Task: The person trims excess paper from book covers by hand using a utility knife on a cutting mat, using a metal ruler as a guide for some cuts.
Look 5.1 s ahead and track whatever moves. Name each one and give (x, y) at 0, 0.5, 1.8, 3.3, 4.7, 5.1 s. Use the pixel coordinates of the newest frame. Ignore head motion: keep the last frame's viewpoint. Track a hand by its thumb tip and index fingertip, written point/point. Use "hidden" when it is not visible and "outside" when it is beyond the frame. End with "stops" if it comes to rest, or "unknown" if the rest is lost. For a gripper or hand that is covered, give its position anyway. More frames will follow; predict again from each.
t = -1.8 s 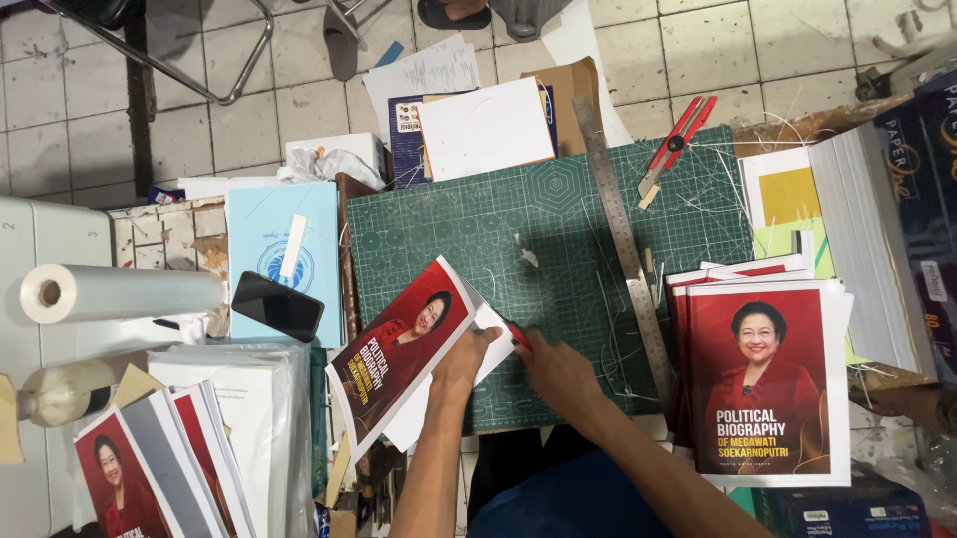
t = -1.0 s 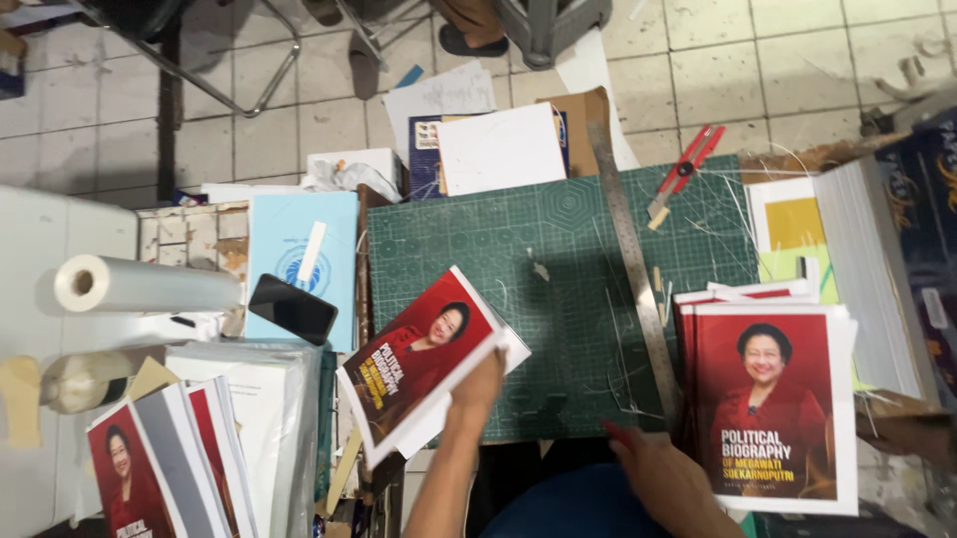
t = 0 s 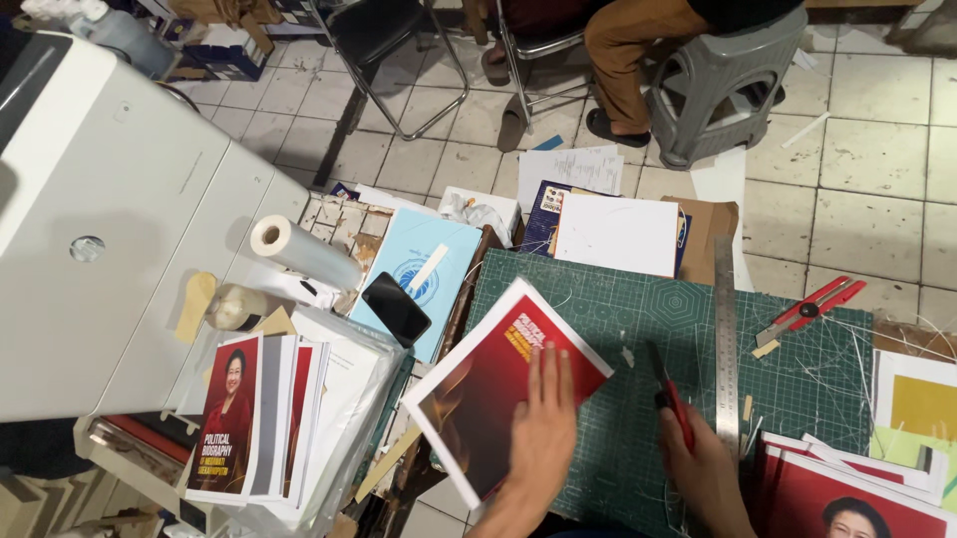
red utility knife: (671, 399) (607, 346) (614, 352) (614, 333) (738, 423) (730, 441)
red biography book: (505, 389) (533, 385) (534, 385) (534, 383) (515, 391) (553, 398)
left hand: (538, 410)/(554, 356) (598, 369)/(558, 322) (612, 370)/(553, 311) (620, 381)/(570, 341) (541, 392)/(546, 361) (586, 350)/(581, 325)
right hand: (664, 416)/(659, 424) (606, 354)/(611, 352) (617, 362)/(628, 367) (611, 339)/(620, 337) (730, 440)/(717, 447) (716, 446)/(706, 451)

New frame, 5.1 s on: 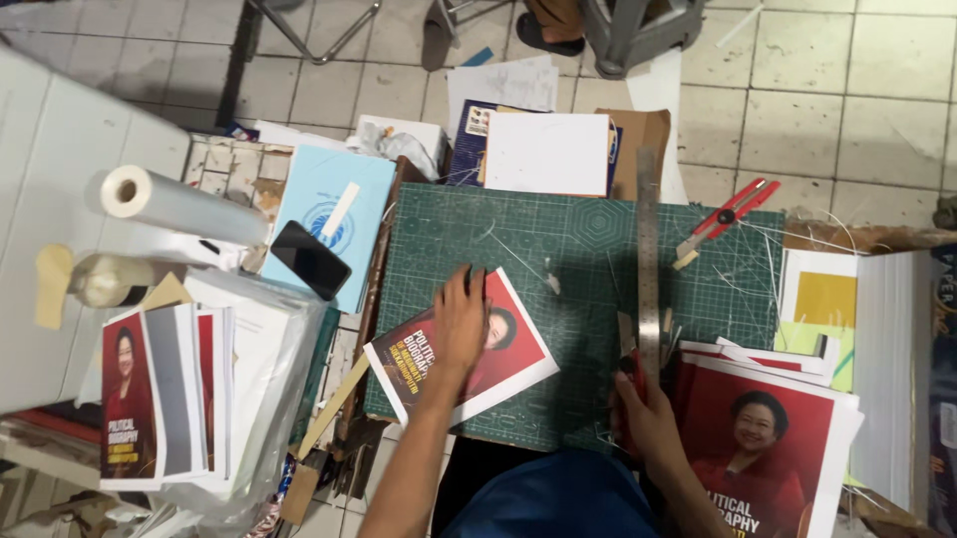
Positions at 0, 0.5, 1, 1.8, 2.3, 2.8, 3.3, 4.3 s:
red utility knife: (634, 371) (565, 330) (572, 372) (555, 325) (604, 422) (658, 410) (555, 383) (470, 312)
red biography book: (461, 350) (468, 348) (464, 344) (460, 349) (464, 349) (452, 363) (417, 462) outside
left hand: (492, 297)/(486, 271) (546, 362)/(518, 318) (547, 361)/(521, 314) (544, 359)/(517, 316) (547, 358)/(521, 316) (503, 334)/(461, 281) (445, 376)/(450, 362) (377, 473)/(389, 457)
right hand: (621, 377)/(613, 383) (566, 342)/(575, 343) (574, 390)/(587, 388) (555, 338)/(569, 335) (607, 439)/(623, 438) (642, 429)/(654, 431) (541, 432)/(537, 408) (464, 336)/(489, 325)

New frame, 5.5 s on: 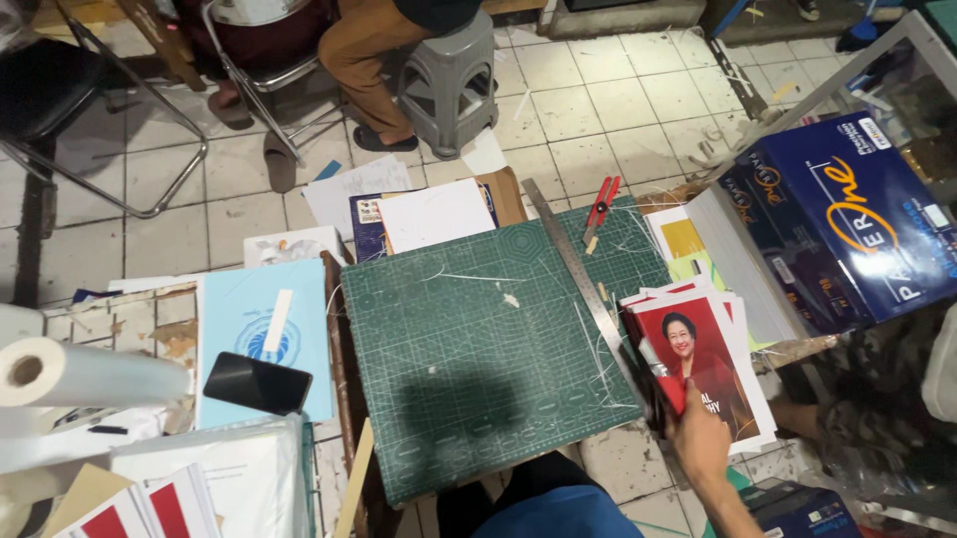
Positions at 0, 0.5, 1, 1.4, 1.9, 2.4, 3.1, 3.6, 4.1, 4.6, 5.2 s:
red utility knife: (665, 383) (602, 379) (519, 321) (452, 342) (477, 292) (456, 317) (457, 311) (462, 320) (495, 342) (591, 414) (534, 339)
red biography book: (680, 359) (480, 411) (409, 375) (394, 392) (393, 390) (421, 363) (423, 355) (411, 364) (412, 368) (468, 356) (477, 356)
left hand: (213, 508)/(173, 503) (339, 467)/(287, 439) (421, 423)/(433, 390) (467, 429)/(445, 384) (445, 356)/(443, 349) (465, 361)/(441, 330) (468, 351)/(452, 323) (458, 356)/(449, 339) (473, 361)/(452, 342) (524, 390)/(516, 394) (515, 385)/(504, 351)
right hand: (664, 405)/(690, 391) (551, 422)/(591, 413) (501, 327)/(485, 337) (463, 355)/(466, 332) (465, 299)/(463, 321) (459, 326)/(464, 325) (463, 319)/(467, 322) (468, 328)/(474, 335) (497, 351)/(505, 355) (597, 423)/(598, 427) (540, 348)/(535, 354)

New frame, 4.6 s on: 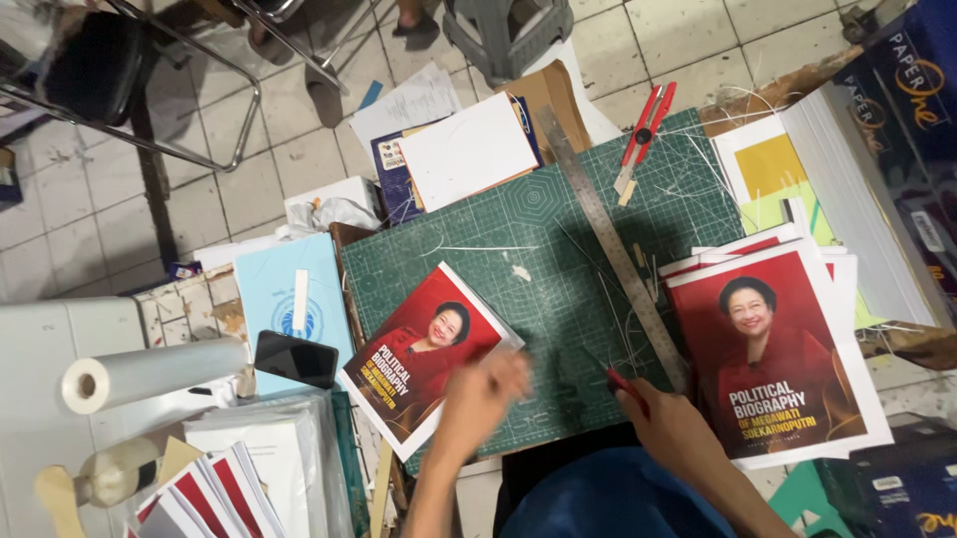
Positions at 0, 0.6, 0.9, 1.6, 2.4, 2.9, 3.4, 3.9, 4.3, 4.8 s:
red utility knife: (621, 384) (554, 303) (510, 280) (463, 283) (486, 289) (494, 296) (459, 271) (470, 275) (505, 306) (563, 352)
red biography book: (426, 359) (437, 356) (424, 334) (401, 350) (402, 338) (399, 341) (398, 339) (401, 336) (406, 339) (413, 344)
left hand: (524, 370)/(524, 367) (530, 354)/(515, 319) (515, 330)/(493, 306) (482, 322)/(468, 305) (483, 314)/(447, 273) (486, 326)/(453, 285) (477, 314)/(465, 301) (484, 303)/(471, 293) (495, 325)/(463, 287) (499, 326)/(456, 297)
right hand: (624, 396)/(629, 397) (557, 315)/(557, 317) (512, 286)/(514, 280) (469, 291)/(472, 283) (490, 299)/(498, 297) (497, 302)/(507, 305) (466, 280)/(475, 279) (473, 283)/(484, 284) (510, 316)/(522, 317) (571, 365)/(576, 351)

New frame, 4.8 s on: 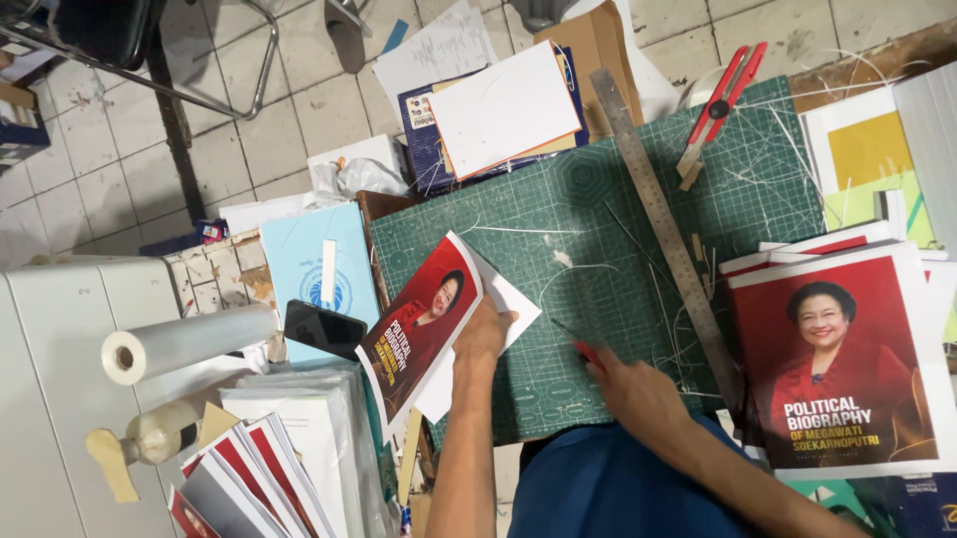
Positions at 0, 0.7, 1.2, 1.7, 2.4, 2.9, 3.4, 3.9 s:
red utility knife: (586, 351) (681, 358) (677, 318) (515, 294) (483, 270) (580, 324) (656, 378) (507, 276)
red biography book: (428, 332) (422, 326) (429, 356) (449, 351) (453, 348) stops
left hand: (518, 316)/(474, 283) (431, 328)/(377, 270) (477, 358)/(465, 305) (516, 324)/(456, 279) (521, 316)/(460, 267) (535, 315)/(458, 266) stops
right hand: (593, 367)/(599, 350) (682, 372)/(689, 363) (673, 334)/(679, 324) (516, 305)/(516, 293) (484, 282)/(502, 277) (583, 336)/(594, 323) (663, 389)/(680, 383) (512, 287)/(529, 283)

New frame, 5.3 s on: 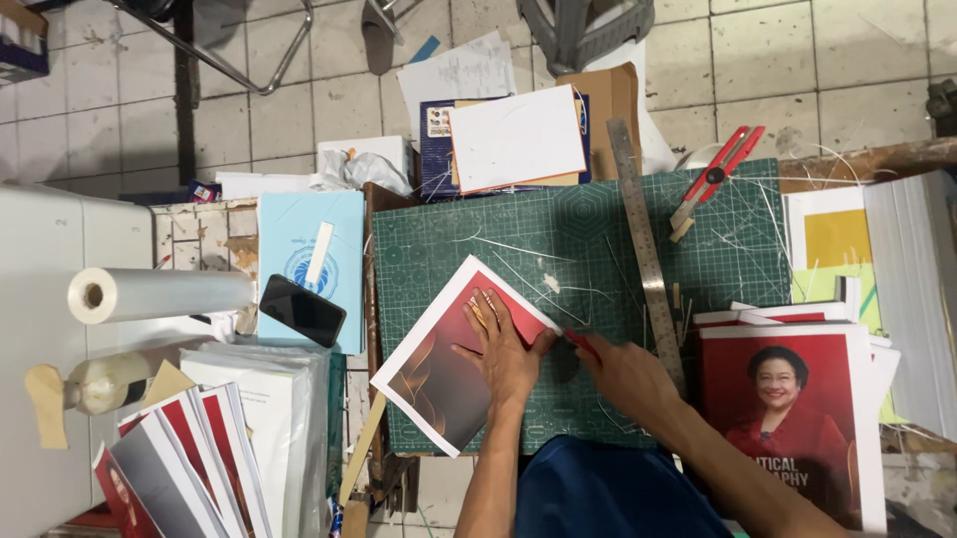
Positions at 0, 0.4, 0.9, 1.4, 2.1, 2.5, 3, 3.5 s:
red utility knife: (577, 341) (661, 419) (589, 387) (601, 436) (582, 334) (562, 354) (583, 381) (574, 392)
red biography book: (465, 354) (465, 360) (427, 414) outside outside (445, 402) (449, 389) (457, 381)
left hand: (557, 335)/(488, 292) (562, 366)/(497, 313) (482, 376)/(480, 373) (482, 505)/(477, 484) (449, 430)/(448, 412) (466, 319)/(456, 307) (536, 382)/(502, 339) (548, 373)/(508, 329)
right hand: (582, 352)/(590, 339) (664, 436)/(680, 431) (583, 404)/(590, 383) (574, 474)/(559, 425) (545, 345)/(563, 371) (530, 365)/(527, 361) (583, 392)/(592, 390) (571, 407)/(589, 398)

